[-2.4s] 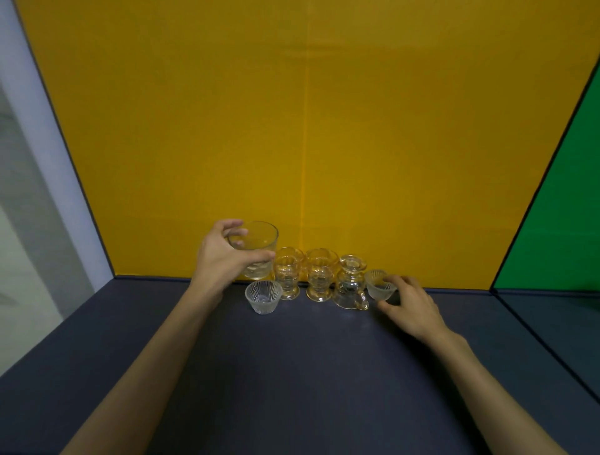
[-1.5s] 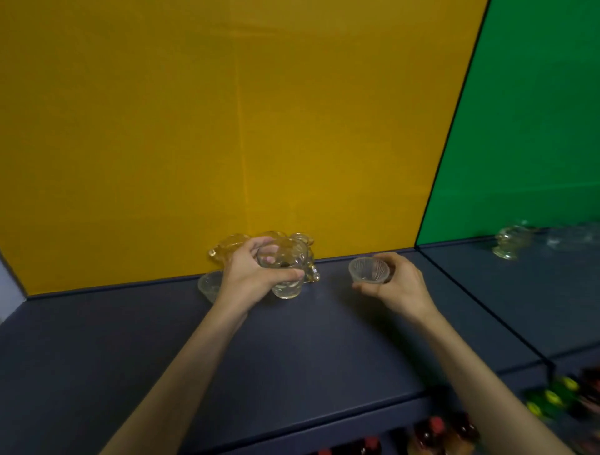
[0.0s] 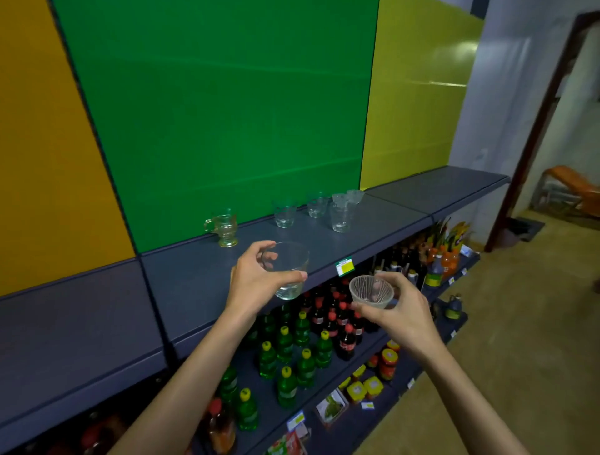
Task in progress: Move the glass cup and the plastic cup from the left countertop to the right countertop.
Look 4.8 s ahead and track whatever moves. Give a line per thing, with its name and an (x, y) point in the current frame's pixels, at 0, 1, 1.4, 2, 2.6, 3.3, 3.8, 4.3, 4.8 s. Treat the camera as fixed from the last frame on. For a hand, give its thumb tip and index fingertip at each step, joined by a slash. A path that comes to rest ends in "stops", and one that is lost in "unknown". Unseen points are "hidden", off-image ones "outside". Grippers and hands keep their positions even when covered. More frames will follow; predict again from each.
clear glass tumbler: (288, 270) (307, 229) (306, 228) (318, 223) (312, 223) stops
small ribbed plastic cup: (371, 292) (378, 204) (376, 198) (379, 201) (378, 203) stops
left hand: (306, 271)/(277, 243) (330, 221)/(300, 212) (334, 210)/(308, 199) (348, 204)/(333, 201) (350, 201)/(329, 197) (292, 235)/(264, 227) (154, 335)/(103, 315) outside outside
right hand: (353, 307)/(373, 278) (370, 214)/(376, 197) (371, 207)/(374, 193) (377, 210)/(377, 200) (371, 200)/(367, 188) (305, 216)/(292, 205) (186, 289)/(171, 269) (36, 346)/(31, 317) outside

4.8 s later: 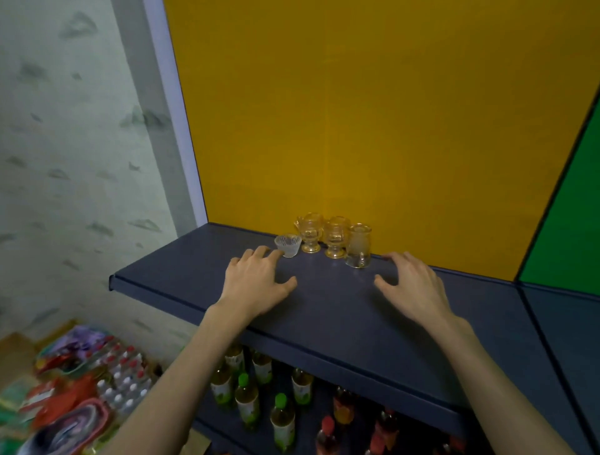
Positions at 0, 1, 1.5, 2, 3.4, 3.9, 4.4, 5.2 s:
small ribbed plastic cup: (288, 246) (290, 242) (287, 240) (301, 239) (471, 338) outside outside outside
amber glass mug with handle: (358, 246) (358, 246) (360, 247) (363, 251) outside outside outside outside
left hand: (296, 274)/(282, 247) (297, 247)/(281, 238) (297, 249)/(286, 234) (309, 251)/(300, 231) (491, 380)/(475, 327) outside outside outside
right hand: (374, 275)/(385, 254) (345, 261)/(384, 245) (339, 254)/(367, 248) (351, 265)/(372, 254) (568, 400)/outside outside outside outside

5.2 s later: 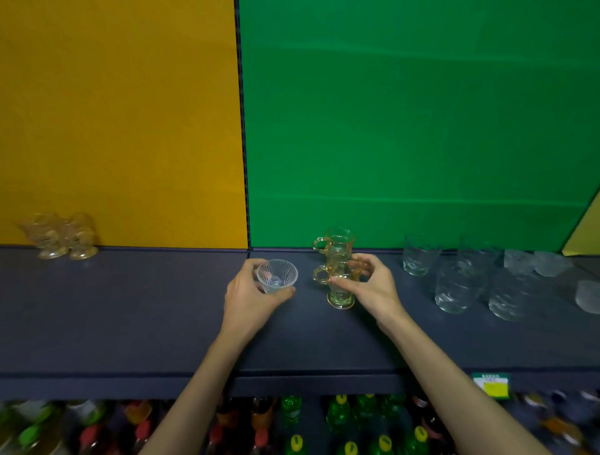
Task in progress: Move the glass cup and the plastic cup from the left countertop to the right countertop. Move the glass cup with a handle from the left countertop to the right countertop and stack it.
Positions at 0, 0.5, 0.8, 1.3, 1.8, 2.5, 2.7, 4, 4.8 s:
small ribbed plastic cup: (277, 276) (389, 259) (537, 291) outside (557, 292) (550, 291) stops
left hand: (294, 291)/(270, 265) (416, 280)/(383, 246) (587, 321)/(530, 276) outside (590, 306)/(544, 281) outside/(587, 267) outside/(583, 266) outside/(106, 405) outside
right hand: (328, 283)/(349, 260) (436, 277)/(438, 255) (599, 315)/(591, 294) outside outside outside outside (226, 400)/(216, 355) (68, 258)/(83, 235)

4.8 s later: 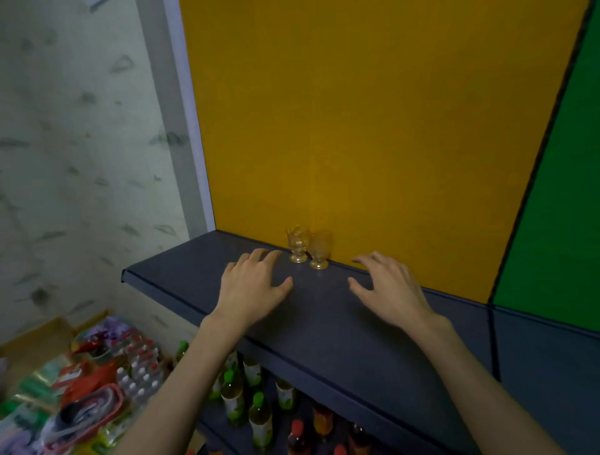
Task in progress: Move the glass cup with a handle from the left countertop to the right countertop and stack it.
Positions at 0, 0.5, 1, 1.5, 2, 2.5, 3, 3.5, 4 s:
amber glass mug with handle: (298, 243) (298, 243) (298, 243) (294, 245) (275, 237) (295, 242) (360, 279) (496, 384) (542, 365)
amber glass mug with handle: (320, 250) (320, 250) (320, 250) (320, 249) (320, 249) (349, 256) (451, 341) outside outside
left hand: (292, 275)/(279, 248) (279, 238)/(274, 223) (297, 242)/(290, 224) (298, 246)/(290, 233) (280, 237)/(275, 225) (299, 241)/(296, 230) (364, 280)/(365, 258) (537, 405)/(493, 340) (587, 381)/(537, 328)
right hand: (347, 276)/(354, 256) (325, 255)/(337, 242) (321, 260)/(336, 250) (311, 249)/(331, 242) (301, 241)/(322, 240) (325, 247)/(352, 240) (409, 312)/(466, 311) outside outside

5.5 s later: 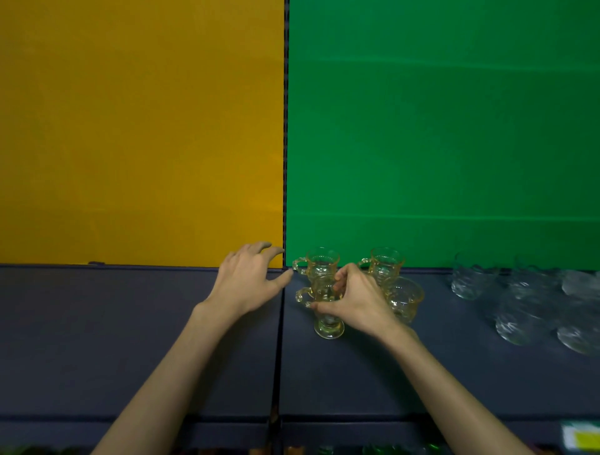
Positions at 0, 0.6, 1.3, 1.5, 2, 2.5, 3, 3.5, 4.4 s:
amber glass mug with handle: (403, 298) (403, 298) (403, 298) (403, 298) (397, 310) (401, 326) (407, 343) stops
amber glass mug with handle: (328, 308) (332, 315) (332, 315) (332, 315) (339, 316) (344, 327) (344, 342) (346, 345) (346, 347)
left hand: (291, 268)/(281, 246) (314, 271)/(301, 243) (398, 288)/(372, 254) (372, 302)/(332, 267) (376, 334)/(331, 294) (371, 354)/(327, 313) (362, 379)/(325, 334) (365, 383)/(326, 340) (297, 364)/(297, 327)
right hand: (309, 304)/(337, 278) (326, 285)/(341, 264) (441, 307)/(453, 279) (417, 315)/(433, 280) (397, 319)/(407, 298) (400, 344)/(406, 316) (400, 378)/(411, 342) (400, 379)/(409, 349) (436, 356)/(433, 327)

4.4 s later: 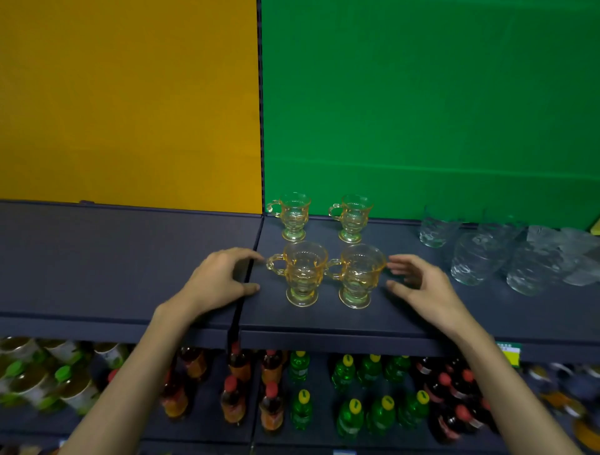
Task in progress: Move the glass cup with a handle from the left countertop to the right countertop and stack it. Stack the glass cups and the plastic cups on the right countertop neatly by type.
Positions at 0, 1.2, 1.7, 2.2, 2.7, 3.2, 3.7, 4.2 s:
amber glass mug with handle: (294, 217) (300, 216) (307, 223) (307, 231) stops
amber glass mug with handle: (353, 219) (349, 217) (349, 225) (352, 232) (351, 234) stops
left hand: (260, 288)/(263, 258) (306, 226)/(294, 194) (308, 235)/(301, 209) (302, 251)/(301, 218) (298, 254)/(296, 224) (297, 256)/(297, 227) (288, 260)/(293, 228) (275, 203)/(265, 186)
right hand: (387, 288)/(387, 264) (347, 220)/(360, 198) (346, 229)/(358, 204) (350, 244)/(359, 212) (355, 250)/(360, 217) (360, 253)/(363, 219) (366, 256)/(367, 221) (383, 219)/(381, 202)

